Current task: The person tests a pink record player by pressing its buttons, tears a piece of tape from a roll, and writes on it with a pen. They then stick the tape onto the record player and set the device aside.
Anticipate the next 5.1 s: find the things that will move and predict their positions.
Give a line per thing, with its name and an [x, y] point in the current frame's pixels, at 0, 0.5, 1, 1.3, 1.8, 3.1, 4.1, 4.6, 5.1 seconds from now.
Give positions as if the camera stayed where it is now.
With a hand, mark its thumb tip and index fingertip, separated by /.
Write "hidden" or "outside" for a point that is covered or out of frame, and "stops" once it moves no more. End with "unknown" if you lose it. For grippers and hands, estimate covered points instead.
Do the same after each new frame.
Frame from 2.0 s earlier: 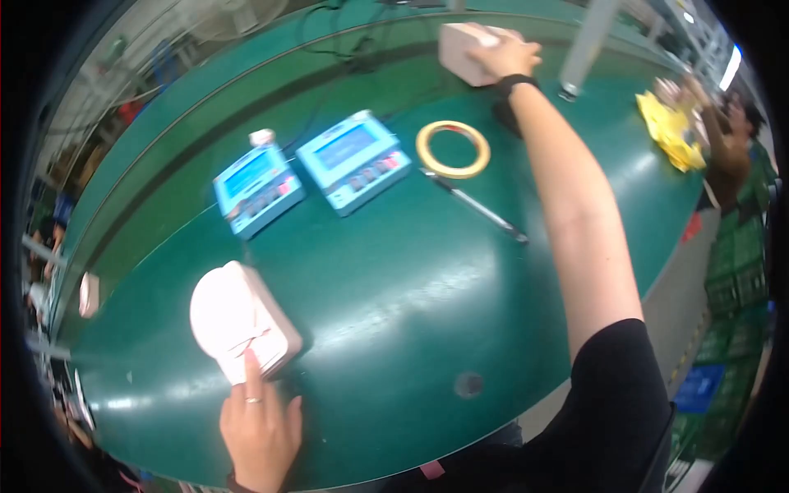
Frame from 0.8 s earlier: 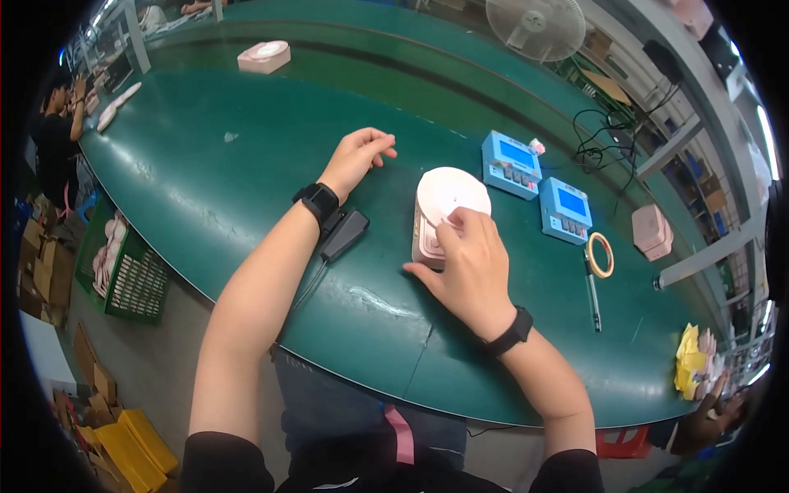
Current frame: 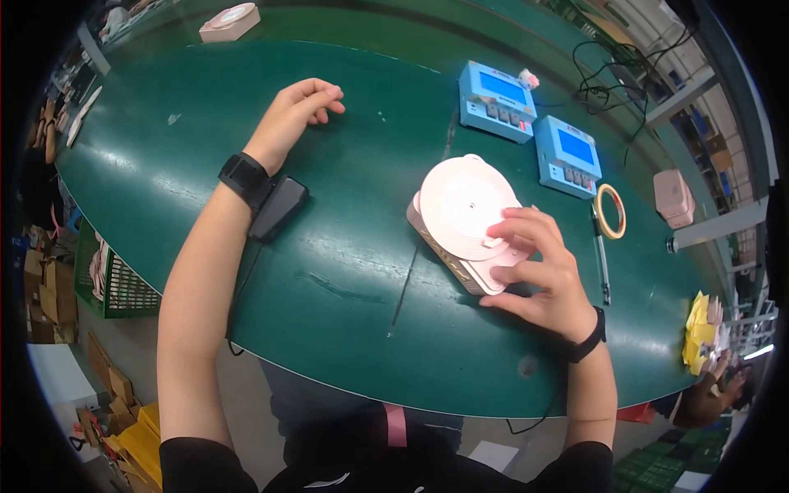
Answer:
pink record player: [472, 224] [469, 223] [470, 222] [471, 221] [468, 226] [464, 244] [480, 231] [610, 210] [650, 263]
pink record player: [229, 22] [229, 22] [229, 22] [229, 22] [290, 16] [331, 23] [387, 30] [400, 107] [443, 242]
left hand: [333, 89]/[341, 98] [336, 90]/[341, 98] [344, 93]/[346, 102] [345, 93]/[346, 101] [290, 32]/[266, 7] [330, 9]/outside [354, 43]/[391, 6] [368, 132]/[398, 55] [445, 141]/[426, 142]
right hand: [489, 301]/[506, 281] [488, 302]/[504, 282] [489, 302]/[504, 278] [489, 300]/[504, 278] [487, 303]/[503, 285] [489, 312]/[501, 301] [506, 290]/[529, 198] [662, 245]/[631, 207] [672, 282]/[661, 272]

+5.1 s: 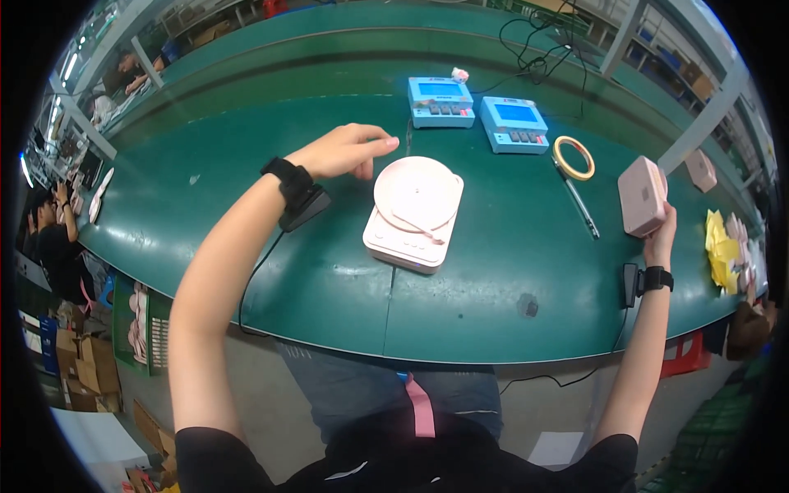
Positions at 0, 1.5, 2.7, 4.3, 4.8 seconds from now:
clear pen with black grip: [577, 202] [577, 202] [577, 202] [577, 202] [577, 186]
left hand: [397, 141]/[391, 150] [338, 121]/[360, 122] [337, 121]/[361, 121] unknown
right hand: [666, 204]/[655, 200] [550, 171]/[540, 161] [540, 178]/[535, 165] [573, 199]/[580, 195] [589, 195]/[580, 163]

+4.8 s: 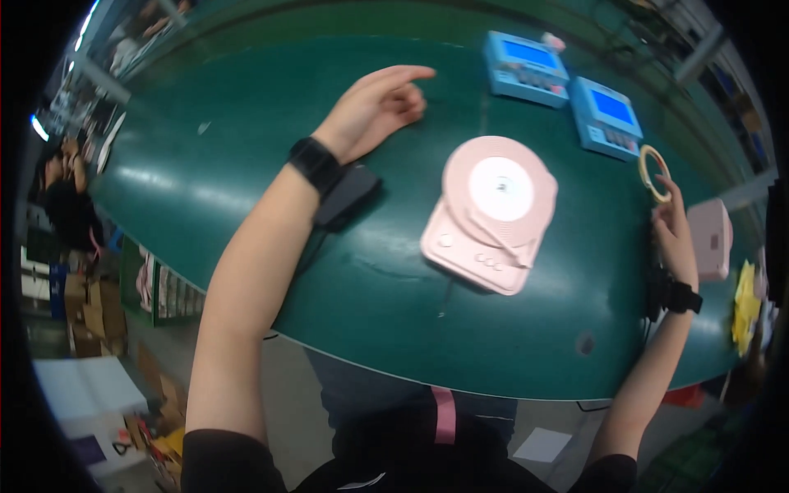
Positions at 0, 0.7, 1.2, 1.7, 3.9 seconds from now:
clear pen with black grip: [661, 211] [709, 203] [462, 319] [458, 298] [445, 296]
left hand: [406, 74]/[428, 74] [419, 69]/[443, 74] [417, 67]/[435, 73] [427, 60]/[437, 75] unknown
right hand: [660, 221]/[659, 182] [753, 238]/[721, 255] [429, 334]/[428, 308] [433, 308]/[437, 293] [433, 308]/[444, 295]

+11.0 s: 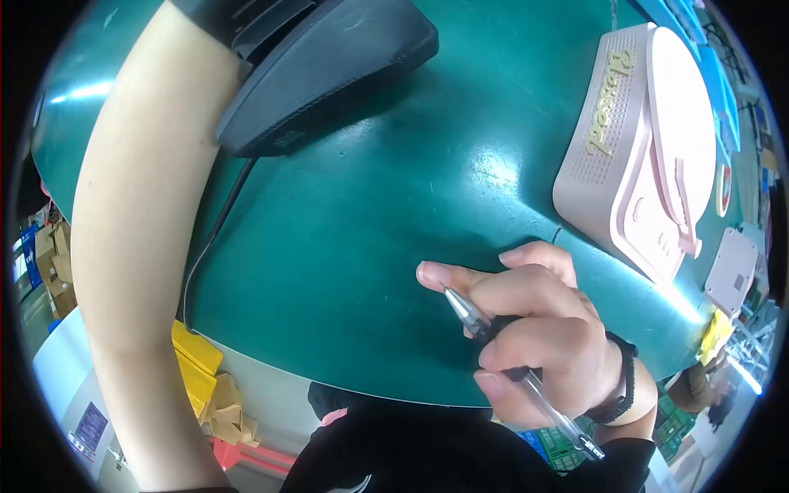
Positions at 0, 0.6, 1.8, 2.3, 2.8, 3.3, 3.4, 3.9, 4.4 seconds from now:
clear pen with black grip: [523, 372] [561, 376] [483, 365] [482, 363] [479, 356] [481, 360] [483, 384] [528, 359] [476, 351]
right hand: [470, 370]/[491, 358] [498, 381]/[518, 343] [435, 406]/[432, 337] [444, 383]/[425, 340] [427, 367]/[408, 323] [430, 365]/[419, 325] [428, 371]/[421, 331] [447, 370]/[466, 303] [411, 366]/[431, 320]

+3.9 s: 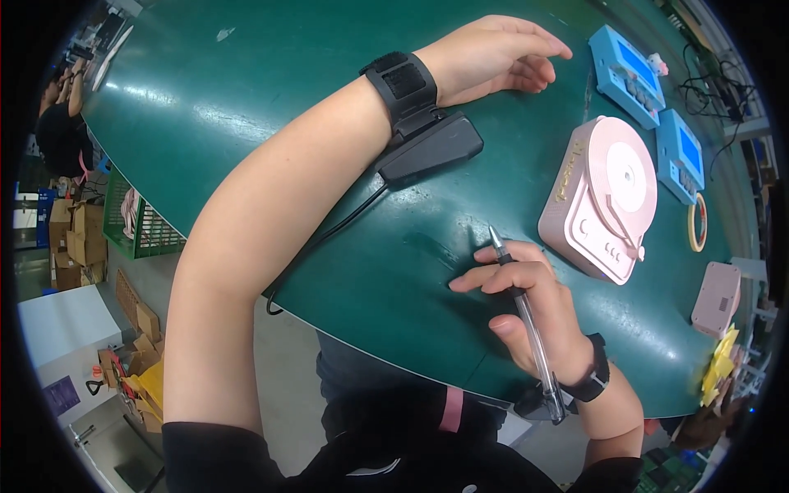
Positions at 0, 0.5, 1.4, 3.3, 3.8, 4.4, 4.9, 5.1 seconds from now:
pink record player: [598, 198] [598, 198] [598, 198] [587, 190] [590, 194] [586, 184] [596, 195] [597, 195]
clear pen with black grip: [528, 324] [492, 331] [476, 337] [609, 266] [616, 261] [623, 233] hidden hidden
left hand: [554, 49]/[566, 59] [549, 44]/[565, 58] [535, 35]/[553, 49] unknown
right hand: [475, 333]/[487, 289] [446, 343]/[465, 300] [436, 351]/[450, 314] [603, 245]/[636, 206] [610, 246]/[628, 209] [601, 229]/[628, 199] [576, 289]/[598, 238] [574, 289]/[590, 254]

